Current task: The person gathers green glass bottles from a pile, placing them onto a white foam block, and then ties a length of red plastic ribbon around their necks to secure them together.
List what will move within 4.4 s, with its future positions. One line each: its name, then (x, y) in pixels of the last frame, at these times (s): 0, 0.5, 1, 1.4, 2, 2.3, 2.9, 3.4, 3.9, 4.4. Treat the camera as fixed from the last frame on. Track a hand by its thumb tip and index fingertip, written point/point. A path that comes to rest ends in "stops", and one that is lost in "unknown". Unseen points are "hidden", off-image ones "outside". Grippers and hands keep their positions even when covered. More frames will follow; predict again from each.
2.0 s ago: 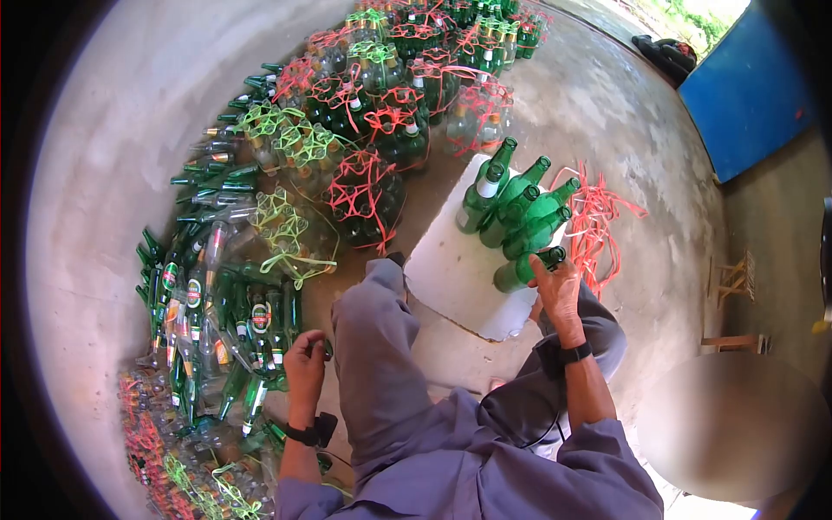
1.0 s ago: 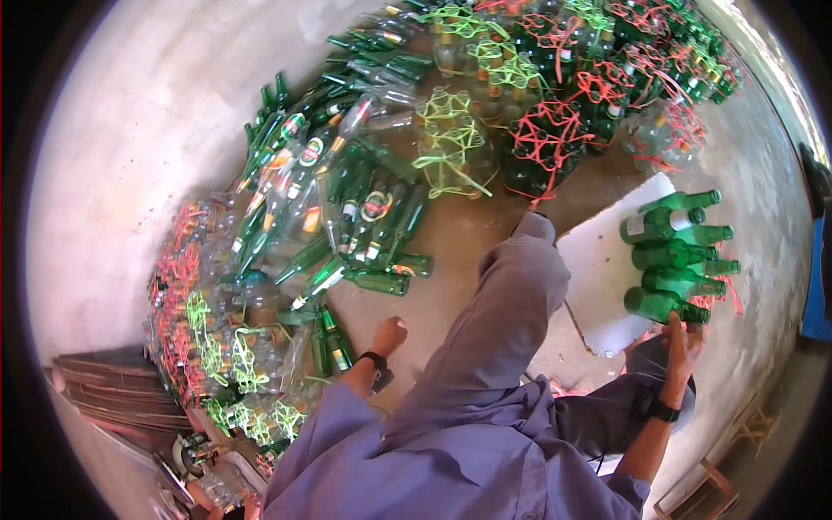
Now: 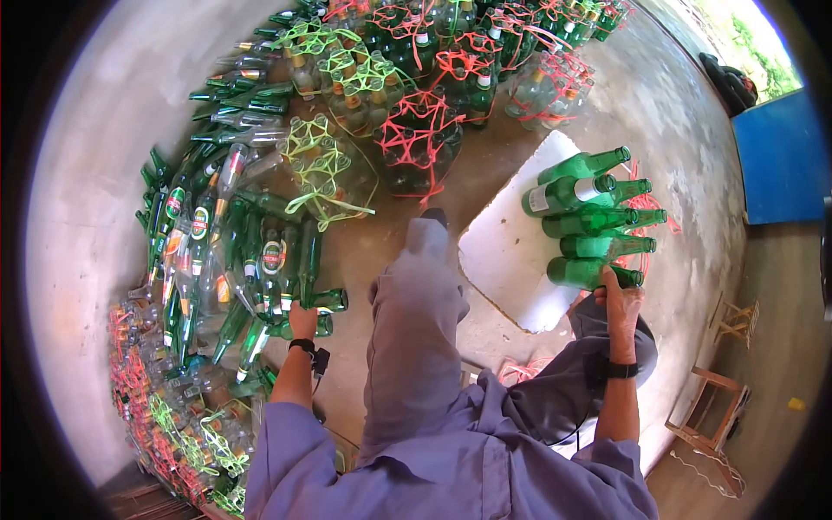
green glass bottle: (588, 273) (584, 269) (585, 268) (592, 272) (606, 283) (606, 282) (625, 288) (624, 285) (615, 260) (609, 245)
green glass bottle: (309, 260) (312, 263) (300, 266) (304, 285) (372, 237) (498, 214) (550, 228) (564, 215) (562, 211) (559, 199)
left hand: (311, 308)/(296, 300) (317, 305)/(309, 305) (281, 281)/(278, 277) (276, 288)/(274, 287) (344, 234)/(344, 223) (535, 204)/(531, 195) (580, 217)/(576, 205) (590, 221)/(591, 204) (583, 224)/(582, 197) (580, 211)/(581, 186)
right hand: (608, 269)/(604, 274) (607, 265)/(604, 272) (606, 263)/(604, 267) (604, 264)/(600, 280) (601, 265)/(598, 281) (597, 269)/(596, 272) (608, 268)/(601, 284) (601, 272)/(600, 283) (590, 250)/(592, 254) (575, 230)/(580, 237)

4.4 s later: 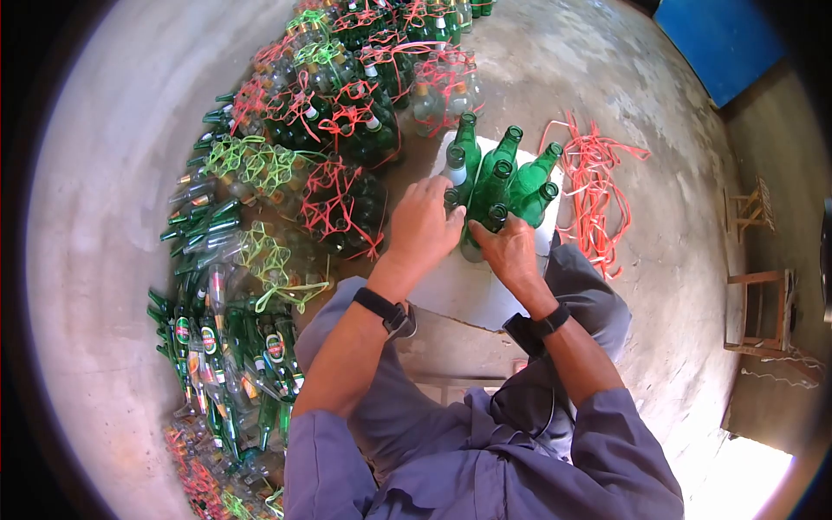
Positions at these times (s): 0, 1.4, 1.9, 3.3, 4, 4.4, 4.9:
left hand: (459, 211)/(446, 188) (505, 216)/(482, 185) (509, 217)/(481, 185) (507, 216)/(480, 189) stops
right hand: (474, 227)/(489, 229) (462, 257)/(471, 251) (487, 267)/(489, 261) (519, 266)/(509, 277) (519, 266)/(512, 277) stops

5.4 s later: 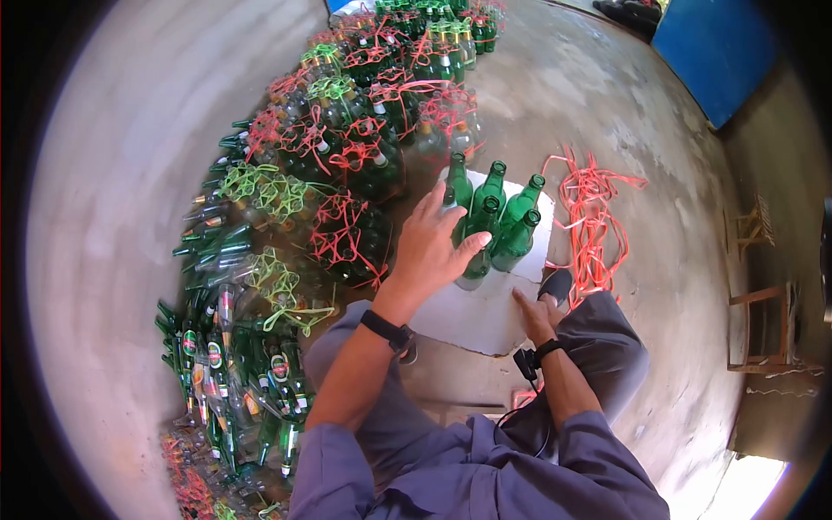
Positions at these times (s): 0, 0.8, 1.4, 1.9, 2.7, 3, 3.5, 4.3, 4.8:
green bottle with white neck label: hidden (287, 445) (287, 445) (287, 445) (284, 439) (286, 441) (307, 444) (320, 454) (325, 454)
green glass bottle: hidden (320, 420) (320, 420) (320, 420) (320, 420) (320, 420) (327, 432) (343, 444) (343, 444)
left hand: (486, 241)/(461, 211) outside (250, 401)/(257, 397) (363, 469)/(366, 471) (292, 438)/(275, 429) (297, 437)/(277, 426) (313, 444)/(301, 435) (302, 463)/(294, 462) (298, 461)/(299, 464)
right hand: (515, 292)/(522, 304) (514, 296)/(532, 300) (513, 297)/(521, 294) (511, 296)/(518, 296) (513, 297)/(520, 301) (513, 296)/(521, 299) (515, 296)/(525, 297) (516, 295)/(526, 301) (518, 298)/(538, 298)

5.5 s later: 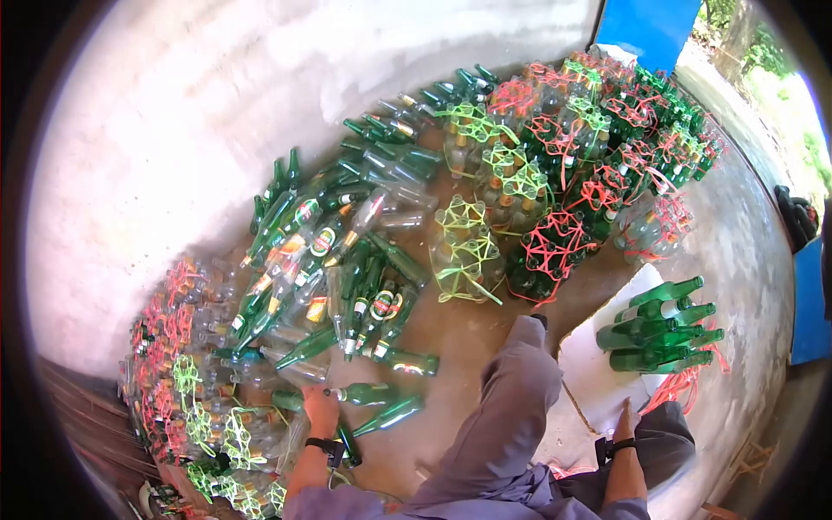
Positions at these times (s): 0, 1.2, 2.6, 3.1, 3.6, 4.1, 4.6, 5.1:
green bottle with white neck label: (364, 394) (457, 390) (671, 392) (662, 380) stops
left hand: (334, 395)/(326, 389) (421, 380)/(423, 370) (668, 325)/(667, 323) (639, 314)/(633, 313) (637, 317)/(626, 314) (649, 320)/(642, 312) (588, 378)/(592, 368) (591, 375)/(597, 365)
right hand: (629, 395)/(628, 406) (635, 397)/(639, 401) (653, 394)/(670, 391) (647, 381)/(663, 377) (644, 384)/(664, 379) (654, 415)/(660, 406) (710, 461)/(707, 459) (638, 446)/(632, 452)

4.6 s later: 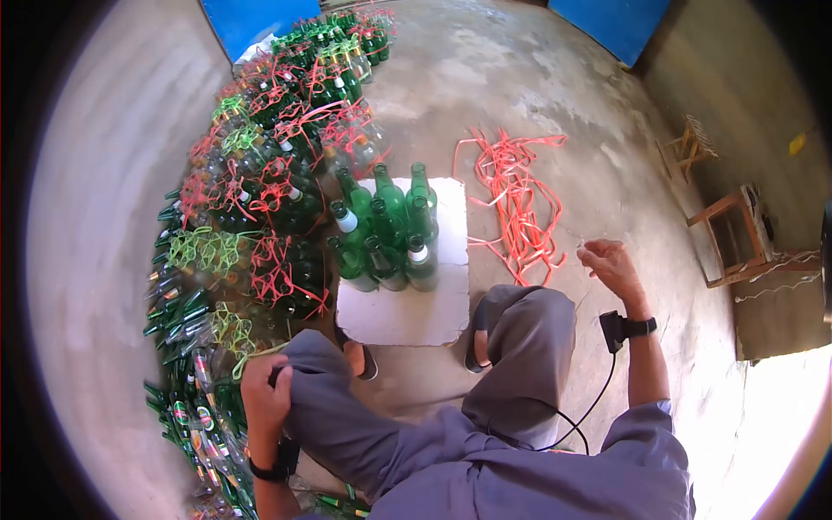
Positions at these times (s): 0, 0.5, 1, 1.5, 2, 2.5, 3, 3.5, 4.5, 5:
length of red plastic ribbon: (516, 221) (516, 221) (516, 221) (516, 221) (516, 221) (514, 234) (542, 274) (593, 257) (482, 284) (500, 303)
left hand: (286, 373)/(282, 363) (297, 363)/(293, 353) (298, 354)/(294, 346) (295, 359)/(293, 352) (296, 360)/(293, 352) (293, 355)/(293, 346) (304, 354)/(299, 346) (356, 358)/(354, 341) (335, 334)/(342, 328) (278, 322)/(283, 319)
right hand: (581, 250)/(582, 246) (525, 295)/(530, 302) (515, 307)/(515, 303) (629, 332)/(636, 336) (527, 314)/(526, 309) (522, 324)/(523, 322) (555, 346)/(556, 350) (589, 273)/(579, 268) (605, 211)/(597, 221) (679, 231)/(676, 245)

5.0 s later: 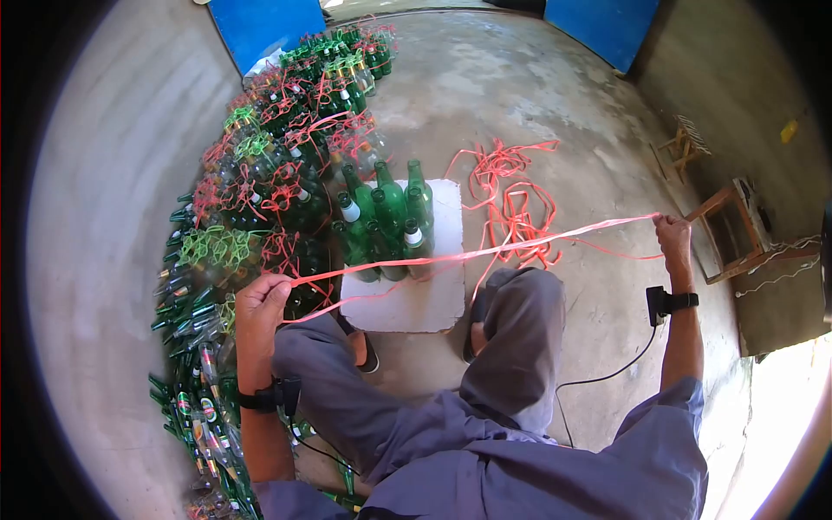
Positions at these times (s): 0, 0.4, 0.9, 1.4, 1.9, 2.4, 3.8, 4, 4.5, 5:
length of red plastic ribbon: (474, 253) (490, 303) (436, 323) (444, 331) (451, 308) (490, 272) (403, 261) (386, 212) (387, 185) (449, 222)
left hand: (286, 284)/(291, 283) (292, 313)/(293, 312) (304, 303)/(307, 303) (410, 323)/(411, 322) (402, 334)/(402, 335) (337, 322)/(342, 326) (278, 292)/(282, 302) (255, 237)/(262, 245) (333, 251)/(339, 254) (351, 283)/(356, 286)
right hand: (660, 213)/(658, 226) (687, 272)/(691, 282) (613, 275)/(617, 253) (451, 335)/(435, 330) (492, 294)/(485, 312) (650, 212)/(643, 216) (510, 217)/(514, 225) (510, 190)/(513, 199) (444, 194)/(446, 202) (443, 222)/(443, 228)

